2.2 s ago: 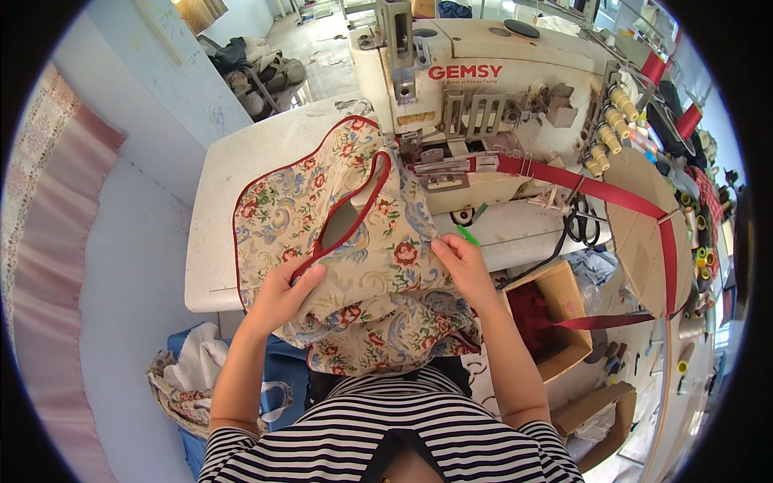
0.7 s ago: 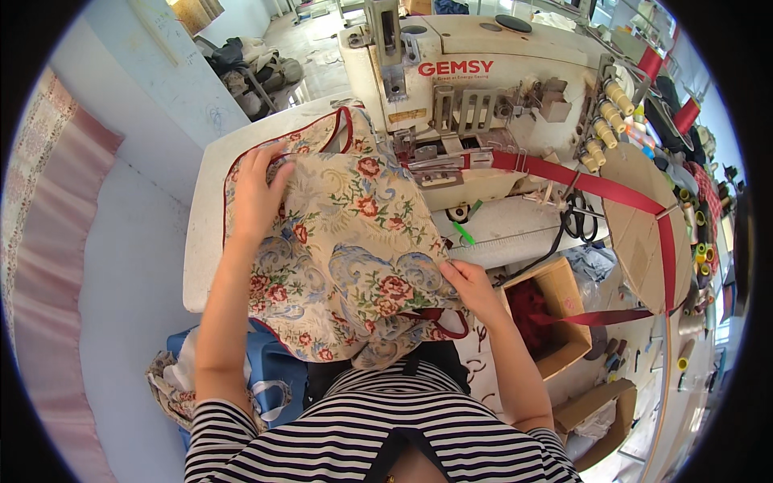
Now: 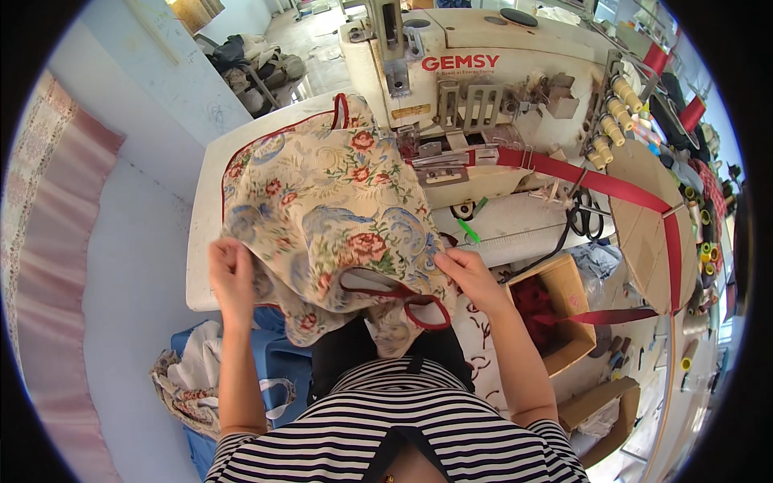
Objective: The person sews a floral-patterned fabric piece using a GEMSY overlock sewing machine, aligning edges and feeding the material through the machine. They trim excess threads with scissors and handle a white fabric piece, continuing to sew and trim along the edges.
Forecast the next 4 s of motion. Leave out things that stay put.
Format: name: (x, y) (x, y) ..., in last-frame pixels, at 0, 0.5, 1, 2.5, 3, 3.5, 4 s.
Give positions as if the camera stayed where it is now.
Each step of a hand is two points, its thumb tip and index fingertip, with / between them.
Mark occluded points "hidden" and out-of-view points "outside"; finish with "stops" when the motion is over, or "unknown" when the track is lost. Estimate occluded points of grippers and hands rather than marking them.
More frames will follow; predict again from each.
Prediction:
floral fabric piece with red trim: (332, 217) (324, 210) (326, 209) (314, 209) (323, 209) (322, 203) (318, 214)
left hand: (240, 246)/(239, 247) (205, 150)/(205, 152) (224, 121)/(222, 116) (371, 231)/(373, 219) (356, 192)/(354, 193) (311, 243)/(300, 232) (279, 235)/(283, 215)
right hand: (437, 259)/(430, 271) (436, 254)/(419, 261) (427, 244)/(412, 249) (421, 242)/(405, 244) (431, 244)/(411, 246) (423, 228)/(406, 230) (405, 231)/(391, 234)

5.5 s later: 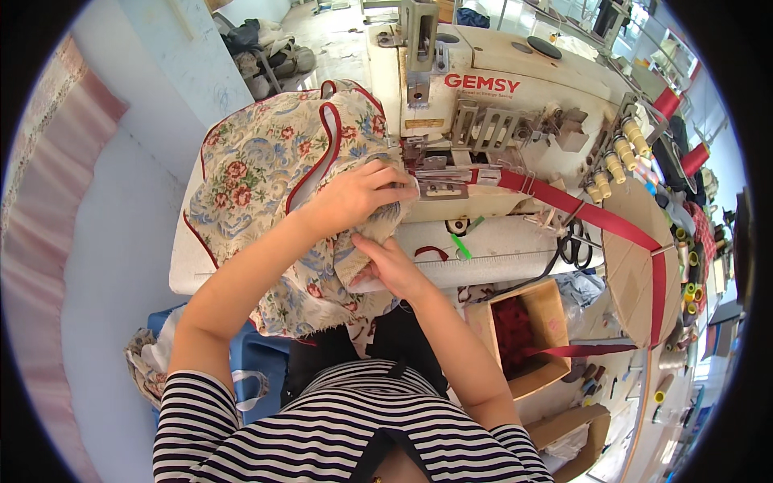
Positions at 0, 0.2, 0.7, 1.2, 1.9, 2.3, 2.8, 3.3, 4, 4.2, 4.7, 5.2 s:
floral fabric piece with red trim: (290, 193) (290, 194) (290, 193) (295, 200) (301, 206) (324, 225) (329, 218) (325, 209) (305, 192) (301, 193) (300, 188) (296, 185)
left hand: (382, 201)/(412, 192) (382, 198)/(411, 188) (380, 192)/(412, 181) (380, 196)/(414, 182) (375, 186)/(405, 180) (389, 143)/(386, 135) (390, 144)/(388, 129) (375, 120)/(369, 112) (395, 206)/(393, 200) (390, 207)/(391, 199) (395, 233)/(408, 222) (390, 222)/(411, 206)
right hand: (356, 237)/(345, 231) (355, 233)/(346, 229) (365, 232)/(353, 236) (387, 240)/(374, 248) (414, 298)/(404, 304) (407, 350)/(397, 348) (413, 350)/(403, 347) (417, 313)/(408, 312) (409, 272)/(401, 278) (406, 268)/(399, 277) (405, 234)/(397, 242) (404, 224)/(400, 236)

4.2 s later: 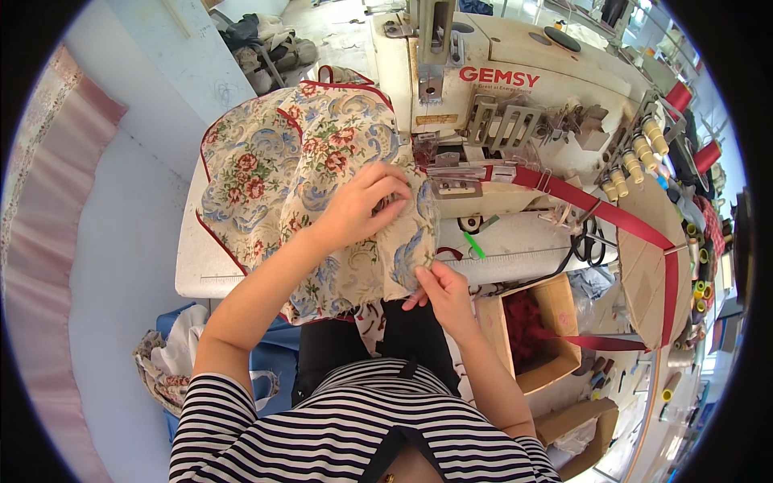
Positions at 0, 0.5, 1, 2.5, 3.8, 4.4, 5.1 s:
floral fabric piece with red trim: (308, 193) (307, 188) (302, 185) (305, 182) (306, 200) (302, 212) (291, 202)
black-handled scissors: (588, 238) (588, 238) (588, 238) (588, 238) (588, 238) (588, 238) (580, 220)
left hand: (402, 206)/(403, 197) (407, 233)/(421, 222) (402, 222)/(423, 205) (404, 198)/(422, 183) (412, 197)/(430, 181) (414, 303)/(428, 274) (306, 292)/(307, 277)
right hand: (419, 268)/(412, 277) (417, 233)/(409, 242) (416, 223)/(412, 235) (355, 279)/(352, 286) (397, 294)/(383, 292) (432, 278)/(418, 288) (577, 234)/(588, 235)

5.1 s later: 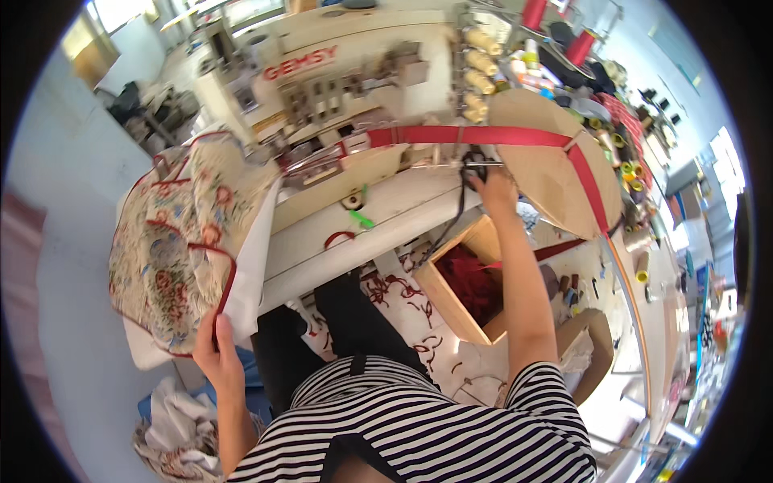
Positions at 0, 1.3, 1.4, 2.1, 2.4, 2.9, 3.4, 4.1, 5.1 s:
floral fabric piece with red trim: (193, 242) (219, 257) (219, 257) (216, 254) (208, 246) (199, 237) (194, 233) (186, 249) (191, 235)
black-handled scissors: (476, 163) (360, 302) (361, 303) (371, 309) (363, 304) (363, 298) (367, 307) (388, 298) (326, 237)
left hand: (231, 317)/(228, 304) (332, 310)/(332, 299) (332, 310)/(332, 300) (342, 297)/(347, 283) (323, 277)/(331, 261) (309, 244)/(315, 230) (302, 216)/(304, 201) (302, 214)/(303, 198) (279, 150)/(272, 135)
right hand: (479, 178)/(492, 174) (373, 325)/(385, 310) (372, 324)/(386, 311) (365, 310)/(371, 311) (362, 315)/(369, 315) (367, 318)/(373, 318) (368, 321)/(374, 319) (389, 309)/(397, 306) (339, 250)/(353, 238)

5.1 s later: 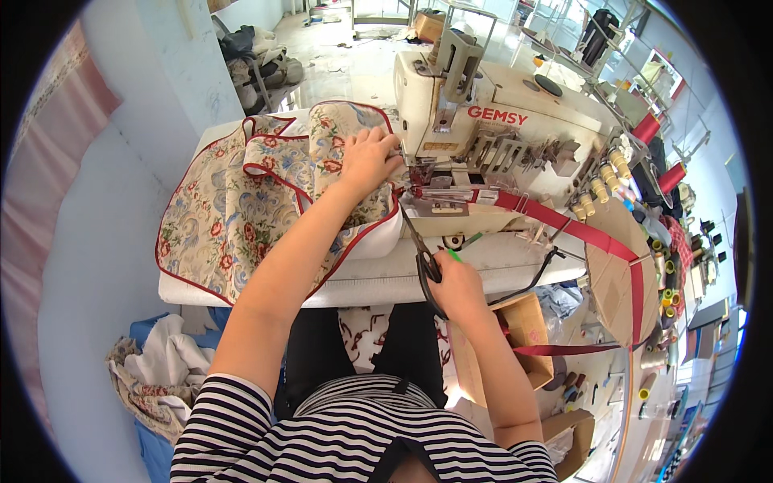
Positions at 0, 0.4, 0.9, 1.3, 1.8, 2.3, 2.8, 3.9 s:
floral fabric piece with red trim: (278, 199) (271, 194) (270, 203) (262, 203) (253, 214) (238, 215) (294, 112) hidden
black-handled scissors: (424, 260) (418, 252) (426, 264) (415, 231) (419, 222) (521, 332) (550, 267) (572, 263)
left hand: (396, 160)/(395, 143) (387, 130)/(381, 126) (355, 129)/(350, 126) (324, 137)/(319, 135) (303, 156)/(297, 152) (216, 263)/(192, 237) (274, 88)/(280, 82) (277, 262)/(288, 256)
right hand: (422, 274)/(437, 268) (416, 278)/(431, 269) (419, 281)/(412, 288) (412, 245)/(396, 259) (413, 238)/(406, 254) (508, 331)/(504, 344) (547, 271)/(558, 284) (545, 225)/(551, 218)

